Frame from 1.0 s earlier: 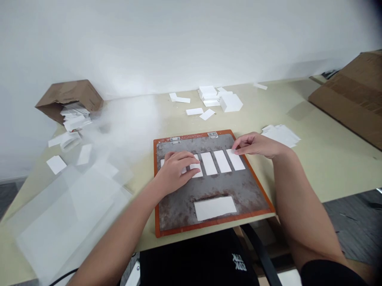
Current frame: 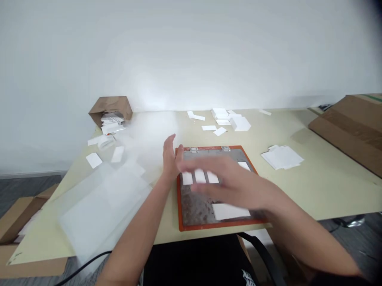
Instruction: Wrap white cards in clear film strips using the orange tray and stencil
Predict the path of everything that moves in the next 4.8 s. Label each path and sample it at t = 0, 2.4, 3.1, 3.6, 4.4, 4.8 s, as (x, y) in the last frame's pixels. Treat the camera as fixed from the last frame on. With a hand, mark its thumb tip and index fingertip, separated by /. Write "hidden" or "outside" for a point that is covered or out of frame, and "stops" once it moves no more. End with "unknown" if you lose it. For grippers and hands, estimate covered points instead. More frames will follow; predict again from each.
hinged metal stencil plate: (220, 188) (223, 117) (210, 127) (211, 124) stops
left hand: (183, 145)/(178, 136) (170, 146)/(171, 143) (172, 146)/(172, 142) unknown
right hand: (197, 192)/(180, 174) (235, 71)/(251, 92) (200, 102)/(204, 98) (173, 144)/(163, 117) (248, 203)/(257, 181) (216, 179)/(209, 169)

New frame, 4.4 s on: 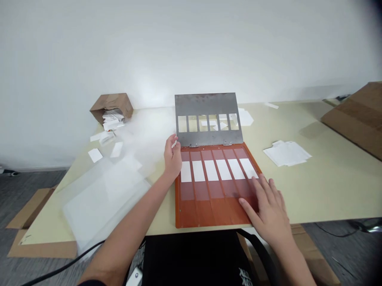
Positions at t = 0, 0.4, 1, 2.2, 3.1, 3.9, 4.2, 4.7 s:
left hand: (177, 143)/(176, 135) (174, 141)/(177, 142) (178, 173)/(191, 157) (181, 167)/(188, 159) (186, 169)/(187, 162) (189, 174)/(187, 165) (189, 174)/(187, 164) (183, 171)/(188, 159)
right hand: (243, 199)/(253, 177) (207, 174)/(201, 165) (191, 183)/(193, 169) (193, 180)/(193, 168) stops

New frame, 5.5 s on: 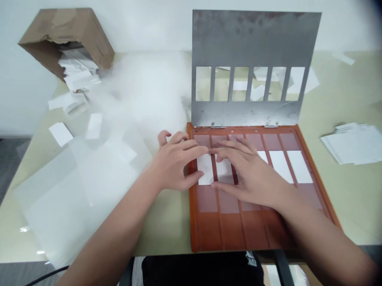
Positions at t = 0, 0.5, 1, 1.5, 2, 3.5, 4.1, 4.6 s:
left hand: (200, 170)/(204, 156) (200, 170)/(200, 163) (199, 169)/(198, 165) (199, 169)/(199, 165) (194, 164)/(199, 164) (210, 187)/(201, 164) (201, 175)/(199, 165) (192, 172)/(200, 165)
right hand: (213, 181)/(218, 167) (214, 187)/(215, 168) (210, 195)/(212, 178) (216, 200)/(216, 191) (212, 183)/(211, 168) (211, 181)/(212, 171) (212, 194)/(213, 179) (215, 180)/(217, 184)

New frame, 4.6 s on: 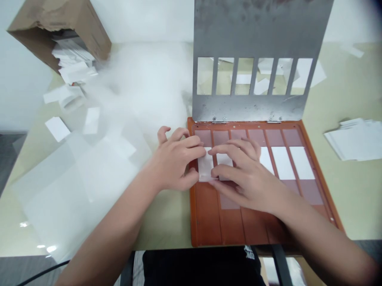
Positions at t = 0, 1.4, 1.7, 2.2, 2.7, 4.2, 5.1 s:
left hand: (192, 168)/(200, 161) (208, 176)/(200, 162) (206, 173)/(199, 163) (205, 172)/(199, 162) (200, 163)/(200, 162) (205, 166)/(199, 152) (202, 165)/(200, 158)
right hand: (215, 176)/(217, 180) (215, 161)/(216, 163) (213, 160)/(216, 162) (213, 159)/(215, 158) (211, 158)/(208, 139) (211, 157)/(213, 159) (218, 157)/(210, 164)

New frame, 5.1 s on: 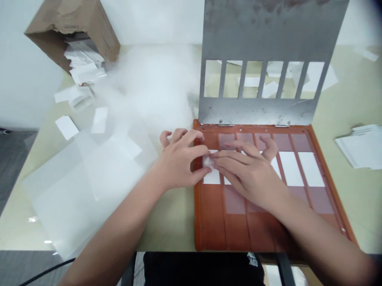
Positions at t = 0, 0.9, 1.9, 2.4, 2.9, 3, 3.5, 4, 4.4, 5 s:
white card: (211, 167) (211, 167) (211, 167) (211, 167) (211, 167) (211, 167) (207, 169) (206, 174) (252, 173) (364, 148)
clear film strip: (210, 163) (211, 165) (211, 166) (211, 165) (211, 165) (211, 166) (207, 168) (206, 174) (253, 173) (365, 148)
left hand: (208, 167)/(205, 160) (205, 164)/(203, 163) (205, 165)/(203, 165) (209, 163)/(195, 171) (209, 167)/(194, 173) (208, 169)/(194, 173) (213, 177)/(199, 162) (212, 176)/(201, 145) (210, 176)/(203, 143) (206, 160)/(208, 143)
right hand: (224, 160)/(215, 167) (233, 165)/(214, 171) (232, 174)/(211, 177) (230, 167)/(217, 173) (232, 167)/(222, 166) (232, 168)/(222, 166) (221, 166)/(213, 155) (203, 187)/(209, 159) (271, 164)/(247, 153) (352, 143)/(343, 129)

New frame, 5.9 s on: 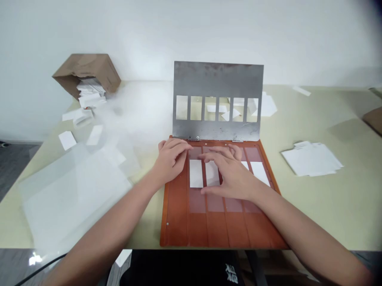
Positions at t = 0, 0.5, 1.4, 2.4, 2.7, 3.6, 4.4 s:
left hand: (182, 150)/(192, 152) (183, 153)/(192, 156) (182, 158)/(195, 159) (200, 171)/(194, 171) (200, 170)/(192, 173) (199, 187)/(193, 175) (199, 181)/(194, 175)
right hand: (201, 192)/(203, 165) (199, 190)/(202, 163) (201, 187)/(205, 167) (199, 194)/(207, 175) (198, 199)/(208, 186) (201, 178)/(202, 175) (202, 170)/(205, 171)

